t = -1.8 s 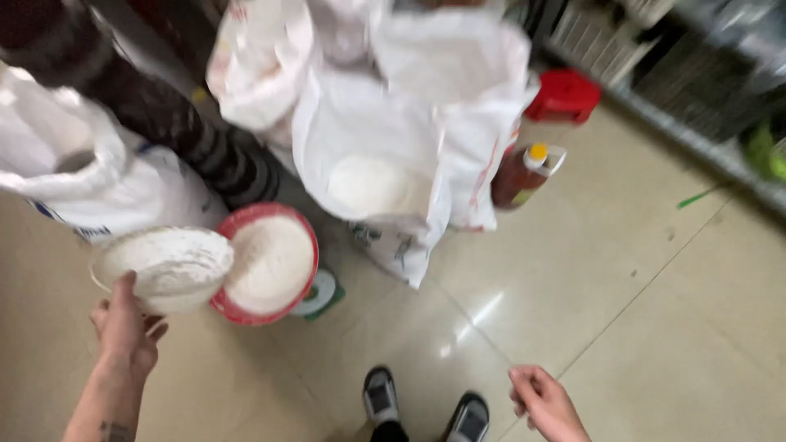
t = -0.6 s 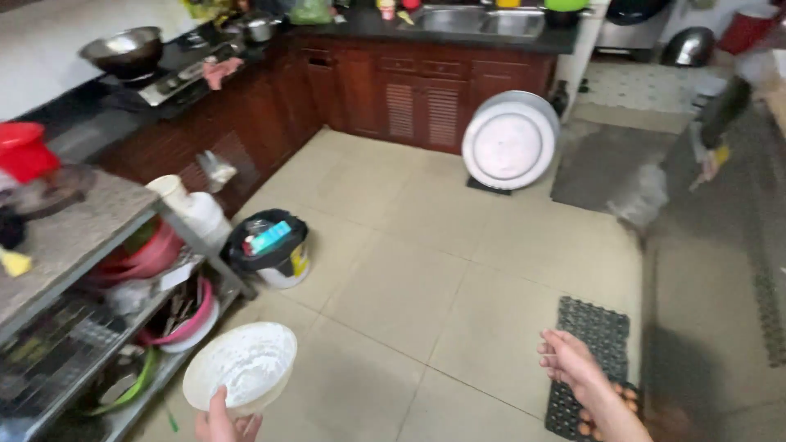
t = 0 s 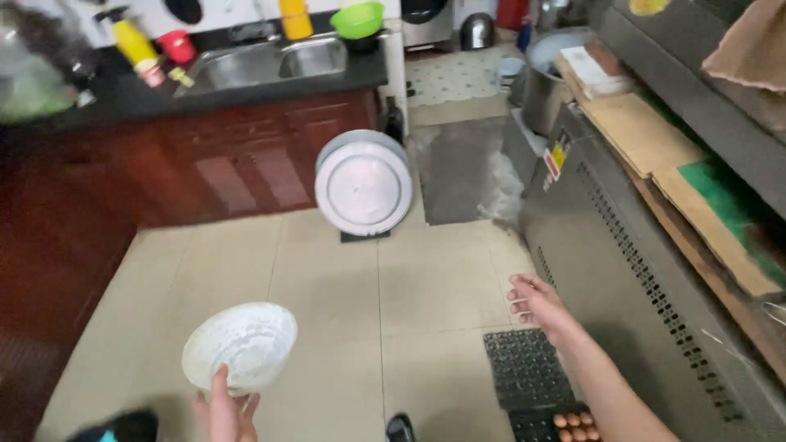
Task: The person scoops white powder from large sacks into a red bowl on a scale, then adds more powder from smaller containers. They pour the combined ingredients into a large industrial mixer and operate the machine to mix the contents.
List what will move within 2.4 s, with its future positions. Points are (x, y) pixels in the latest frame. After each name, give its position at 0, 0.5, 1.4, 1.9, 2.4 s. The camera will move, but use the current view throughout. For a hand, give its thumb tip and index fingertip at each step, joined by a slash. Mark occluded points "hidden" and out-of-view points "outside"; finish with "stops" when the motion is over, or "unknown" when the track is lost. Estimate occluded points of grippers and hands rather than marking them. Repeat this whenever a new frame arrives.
white plastic bowl: (239, 347) (373, 127) (481, 9) (545, 39) hidden
left hand: (223, 369)/(198, 386) (358, 130)/(352, 137) outside/(458, 14) (547, 37)/(536, 31) (564, 71)/(555, 66)
right hand: (512, 281)/(509, 281) (531, 190)/(530, 193) (540, 60)/(537, 71) (575, 53)/(572, 69) (563, 39)/(560, 50)

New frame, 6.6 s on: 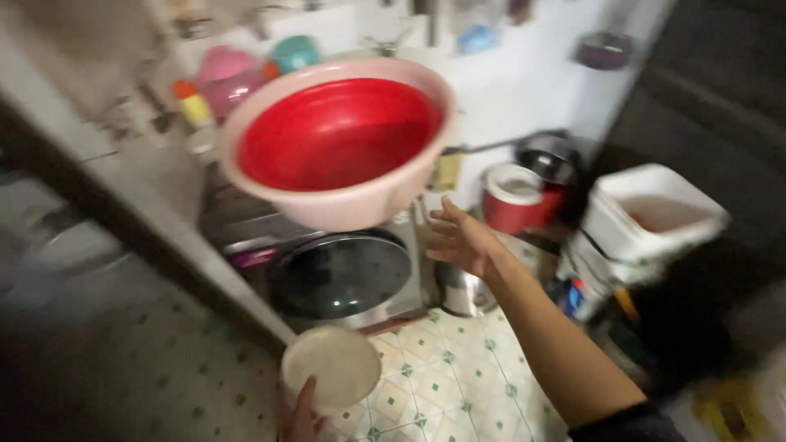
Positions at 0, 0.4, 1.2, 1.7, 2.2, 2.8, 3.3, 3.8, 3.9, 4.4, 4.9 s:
white plastic bowl: (330, 367) (453, 377) hidden hidden hidden hidden hidden hidden hidden hidden hidden
nested pink and red basins: (338, 141) (376, 168) hidden hidden hidden hidden hidden hidden hidden hidden hidden
left hand: (325, 376)/(300, 374) (436, 396)/(409, 363) unknown
right hand: (448, 199)/(435, 214) outside unknown

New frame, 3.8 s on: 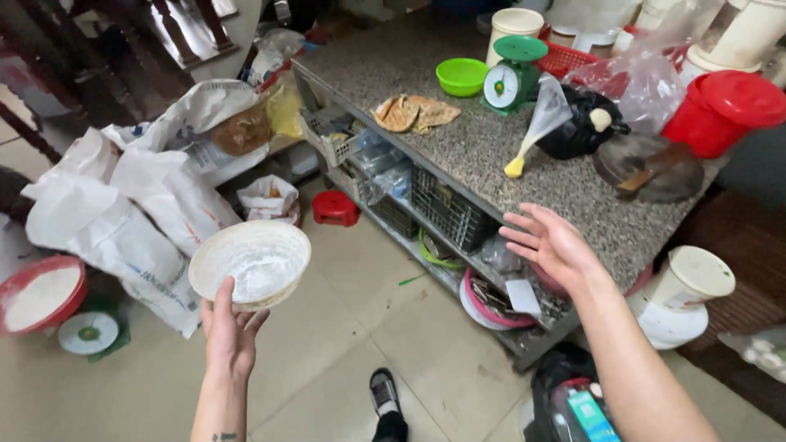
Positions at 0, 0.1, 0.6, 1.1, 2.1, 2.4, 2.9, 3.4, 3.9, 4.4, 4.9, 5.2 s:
white plastic bowl: (249, 264) (264, 221) (362, 100) (379, 59) (505, 64) (505, 59) (500, 64) hidden hidden hidden hidden hidden
small green kitchen scale: (508, 79) (508, 79) (508, 79) (508, 91) (484, 119) (480, 121) (480, 121) (480, 121) hidden hidden hidden hidden
left hand: (229, 282)/(222, 280) (248, 234)/(240, 237) (343, 106)/(336, 113) (365, 55)/(358, 61) (487, 38)/(477, 56) (476, 35)/(475, 58) (414, 112)/(426, 124) (285, 152)/(284, 138) (57, 287)/(59, 281) outside outside outside
right hand: (531, 211)/(522, 211) (522, 174)/(516, 173) (516, 87)/(516, 86) (517, 84)/(524, 83) (498, 103)/(511, 103) (490, 96)/(499, 102) (422, 113)/(418, 112) (288, 152)/(281, 157) (50, 294)/(74, 296) outside outside outside

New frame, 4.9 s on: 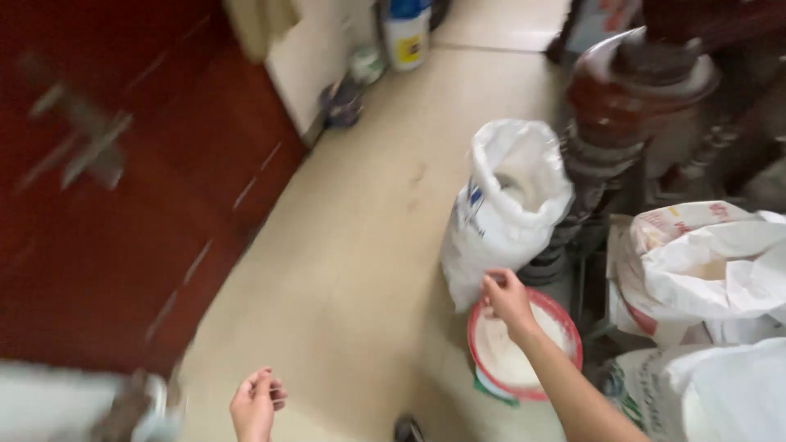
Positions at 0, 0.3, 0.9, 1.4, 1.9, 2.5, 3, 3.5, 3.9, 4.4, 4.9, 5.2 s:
steel bowl: (510, 188) (510, 188) (510, 188) (502, 222) (523, 214) (507, 182) (485, 130) (430, 162) (435, 244) (449, 321) (482, 338) (494, 325)
left hand: (268, 377)/(274, 371) (383, 206)/(388, 204) (500, 162)/(499, 165) (495, 215)/(490, 220) (511, 213)/(532, 210) (501, 163)/(514, 176) (460, 129)/(463, 129) (406, 173)/(405, 168) (407, 253)/(412, 246) (423, 327)/(433, 316) (459, 339)/(465, 327) (471, 319)/(471, 306)
right hand: (488, 283)/(486, 280) (534, 253)/(534, 253) (540, 217)/(545, 219) (519, 207)/(522, 211) (509, 222)/(508, 224) (527, 215)/(527, 217) (547, 232)/(543, 233) (539, 260)/(534, 258) (544, 387)/(540, 382) outside outside outside

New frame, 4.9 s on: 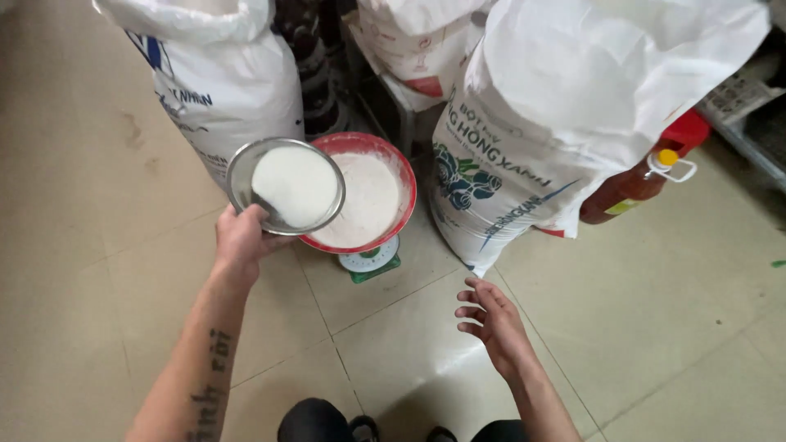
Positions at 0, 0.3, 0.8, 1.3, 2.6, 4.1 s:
steel bowl: (286, 185) (297, 169) (311, 170) (308, 167) (305, 165) (295, 160)
left hand: (264, 213)/(264, 197) (274, 191)/(266, 179) (267, 168)/(276, 148) (271, 151)/(275, 144) (254, 188)/(250, 179) (234, 144)/(232, 133)
right hand: (480, 281)/(468, 278) (454, 262)/(447, 261) (444, 232)/(437, 232) (449, 232)/(442, 229) (440, 228)/(432, 225) (439, 231)/(431, 229)

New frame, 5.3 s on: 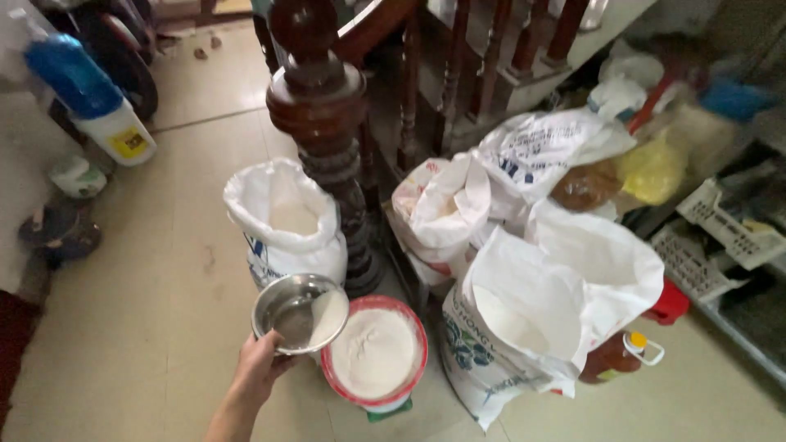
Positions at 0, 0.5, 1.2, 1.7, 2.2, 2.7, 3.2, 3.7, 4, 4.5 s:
steel bowl: (300, 313) (257, 236) (288, 209) hidden hidden hidden hidden hidden hidden hidden
left hand: (285, 344)/(288, 328) (239, 246)/(238, 245) (317, 217)/(307, 216) outside outside outside outside outside outside outside

